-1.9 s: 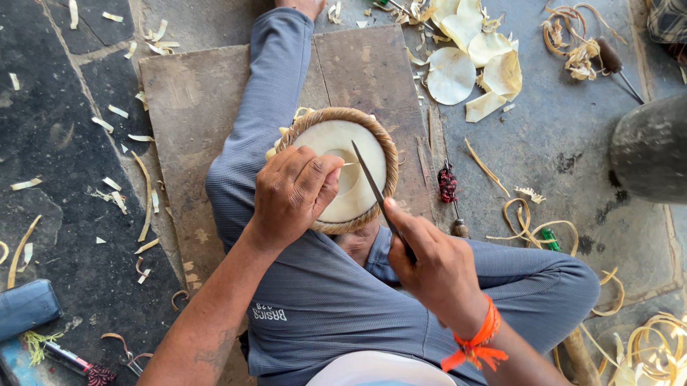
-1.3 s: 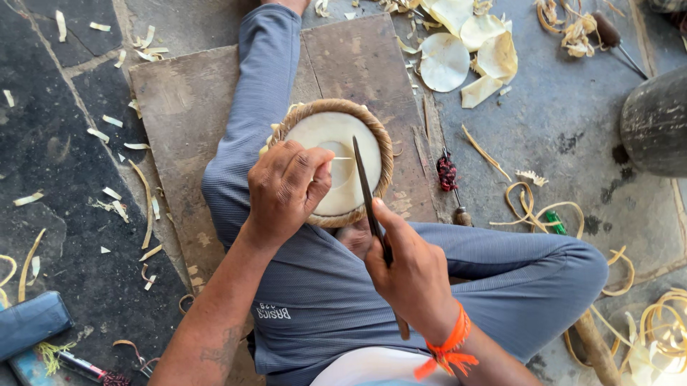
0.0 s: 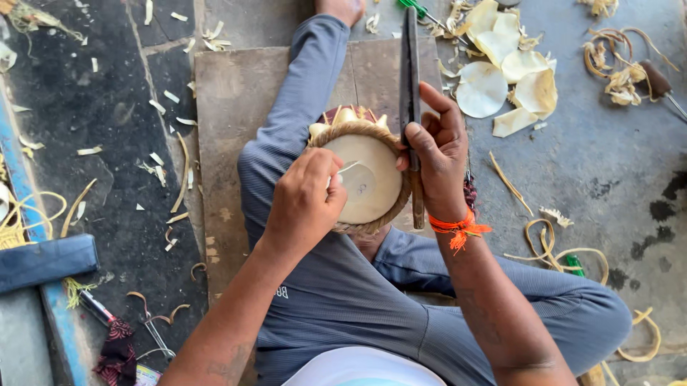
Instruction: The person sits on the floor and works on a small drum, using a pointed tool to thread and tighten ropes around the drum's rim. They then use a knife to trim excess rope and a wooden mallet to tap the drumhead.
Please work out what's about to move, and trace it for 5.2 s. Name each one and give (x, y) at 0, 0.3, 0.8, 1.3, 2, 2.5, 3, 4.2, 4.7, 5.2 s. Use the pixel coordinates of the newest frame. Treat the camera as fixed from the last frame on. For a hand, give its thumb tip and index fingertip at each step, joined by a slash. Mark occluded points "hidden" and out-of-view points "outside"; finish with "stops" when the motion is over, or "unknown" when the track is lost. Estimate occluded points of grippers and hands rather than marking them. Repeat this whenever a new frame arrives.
long dark knife: (412, 120) (413, 139) (421, 166) (423, 166) (410, 170) (425, 180) (425, 190) (406, 219) (396, 234) (391, 224)
thin white strip of drum skin: (347, 168) (347, 170) (357, 162) (356, 168) (358, 160) (359, 160) (360, 161) (359, 166) (358, 170) (358, 174)
left hand: (333, 174)/(334, 163) (352, 173)/(343, 148) (357, 176)/(352, 168) (364, 168)/(350, 167) (359, 168)/(352, 163) (358, 165)/(350, 163) (357, 166)/(350, 164) (351, 174)/(344, 172) (352, 178)/(343, 174) (352, 179)/(341, 175)
right hand: (409, 125)/(420, 86) (421, 165)/(421, 122) (442, 194)/(419, 157) (442, 194)/(421, 156) (444, 195)/(401, 158) (454, 205)/(416, 168) (443, 207)/(415, 178) (402, 243)/(403, 211) (383, 245)/(398, 201) (374, 233)/(400, 183)

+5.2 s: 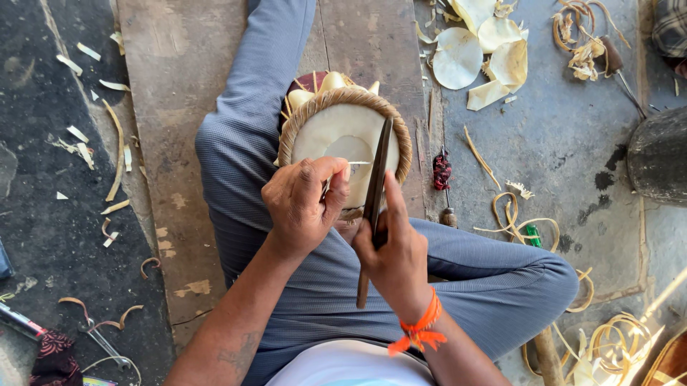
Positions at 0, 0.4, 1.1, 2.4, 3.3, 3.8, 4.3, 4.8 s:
small drum with braided rim: (345, 149) (345, 149) (345, 149) hidden (351, 95) (361, 94) (359, 94) (360, 109)
long dark knife: (372, 209) (369, 209) (474, 180) (460, 152) stops
wooden mallet stick: (547, 358) (547, 358) (547, 358) (527, 358) (567, 252) (519, 161) (514, 133) (485, 114)
left hand: (349, 169)/(338, 164) (346, 168)/(334, 164) outside unknown
right hand: (364, 224)/(396, 171) (356, 223)/(397, 168) (466, 185)/(498, 153) (523, 369)/(540, 361) (548, 237)/(485, 195) (515, 198)/(452, 156) (480, 173)/(447, 138) (453, 160)/(481, 101)

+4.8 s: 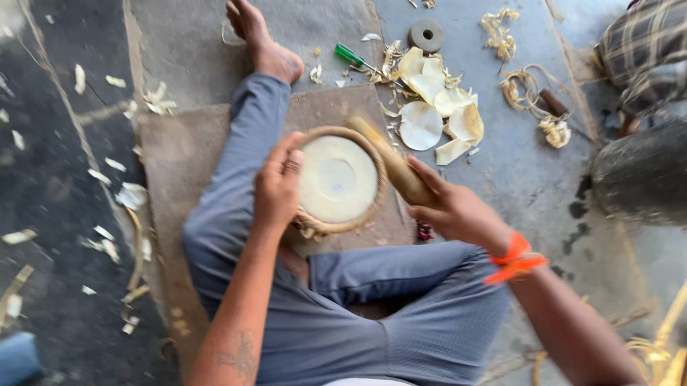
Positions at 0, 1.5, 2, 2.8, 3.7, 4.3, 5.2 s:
small drum with braided rim: (334, 180) (346, 173) (335, 192) (338, 195) (338, 203) (335, 206) (341, 180)
wooden mallet stick: (397, 169) (554, 73) (518, 135) (452, 128) (397, 176) (401, 189) (439, 201)
left hand: (299, 150)/(298, 134) (309, 163)/(297, 140) (316, 146)/(320, 138) (320, 150)/(313, 138) (310, 159)/(311, 148) (315, 158)/(314, 148) (385, 188)/(379, 189)
right hand: (415, 206)/(427, 156) (457, 162)/(494, 93) (463, 191)/(502, 138) (450, 205)/(477, 141) (412, 215)/(417, 164) (415, 226)/(420, 181) (441, 240)/(450, 209)

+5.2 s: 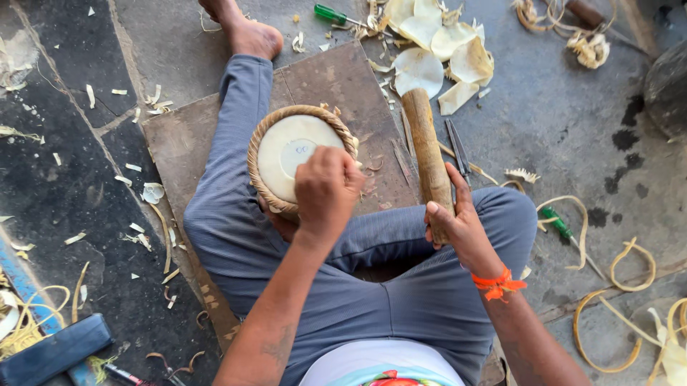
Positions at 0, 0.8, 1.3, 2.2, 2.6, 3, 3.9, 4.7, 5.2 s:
small drum with braided rim: (302, 159) (302, 159) (310, 170) (313, 167) (312, 162) (316, 155) (312, 176) (316, 171) (323, 166)
wooden mallet stick: (428, 161) (436, 159) (373, 175) (486, 182) (579, 85) (404, 152) (535, 47) (306, 73) (251, 98)
left hand: (351, 161)/(343, 164) (361, 181)/(343, 163) (257, 155)/(254, 139) (260, 147)/(263, 131) (259, 144)/(261, 129) (272, 127)/(278, 113) (261, 154)/(262, 132) (259, 153)/(261, 137) (249, 152)/(238, 134)
right hand: (431, 206)/(448, 167) (440, 216)/(448, 161) (380, 232)/(408, 173) (420, 205)/(461, 139) (505, 181)/(588, 105) (407, 207)/(424, 153) (464, 136)/outside (352, 142)/(340, 53) (293, 160)/(296, 128)

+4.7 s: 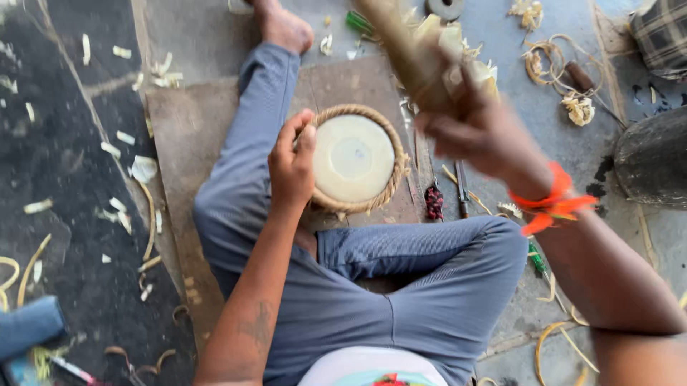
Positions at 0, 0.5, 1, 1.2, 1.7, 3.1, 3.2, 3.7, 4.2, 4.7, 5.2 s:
small drum with braided rim: (353, 159) (357, 155) (350, 152) (350, 149) (341, 144) (371, 127) (369, 128) (368, 128) (372, 131) stops
long dark knife: (460, 189) (460, 189) (460, 189) (460, 189) (460, 189) (410, 199) (406, 204) (402, 205) (405, 228) (405, 204) (406, 211)
wooden mallet stick: (408, 56) (375, 63) (545, 100) (551, 197) (538, 186) (554, 195) stops
left hand: (308, 129)/(308, 116) (295, 128)/(282, 110) (299, 122)/(291, 108) (306, 123)/(300, 110) (329, 97)/(331, 91) (391, 173)/(394, 166) (390, 172)/(391, 167) (386, 174)/(391, 167) (388, 176)/(393, 168) (396, 180)/(395, 169) (391, 175)/(392, 170)
right hand: (424, 128)/(433, 47) (372, 134)/(382, 105) (529, 150)/(556, 117) (539, 207)/(555, 201) (508, 186)/(517, 178) (416, 211)/(418, 183) (410, 212)/(413, 179) (404, 212)/(411, 169) (407, 234)/(415, 191) (405, 210)/(416, 177) (408, 218)/(419, 182)

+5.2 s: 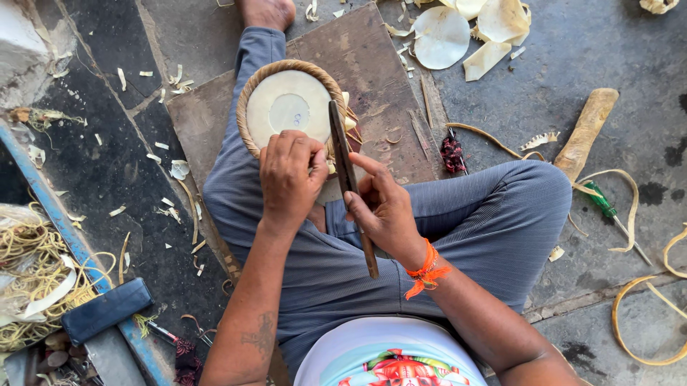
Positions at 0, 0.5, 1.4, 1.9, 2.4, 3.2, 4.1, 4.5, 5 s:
small drum with braided rim: (293, 115) (290, 122) (290, 122) (287, 118) (280, 119) (290, 119) (283, 119) (283, 122) (274, 120)
long dark knife: (350, 188) (395, 172) (416, 173) (416, 178) (421, 178) (431, 182) (438, 156) (473, 82) (474, 80)
left hand: (322, 153)/(317, 148) (162, 176)/(156, 190) (223, 184)/(218, 179) (284, 170)/(280, 167) (304, 174)/(294, 164) (285, 150)/(280, 149) (343, 160)/(314, 145) (342, 159)/(313, 146) (340, 169)/(305, 150)
right hand: (348, 196)/(354, 154) (389, 177)/(403, 137) (412, 169)/(426, 134) (412, 171)/(426, 136) (417, 173)/(429, 140) (426, 177)/(438, 144) (433, 147)/(445, 114) (474, 82)/(487, 52) (478, 87)/(486, 62)

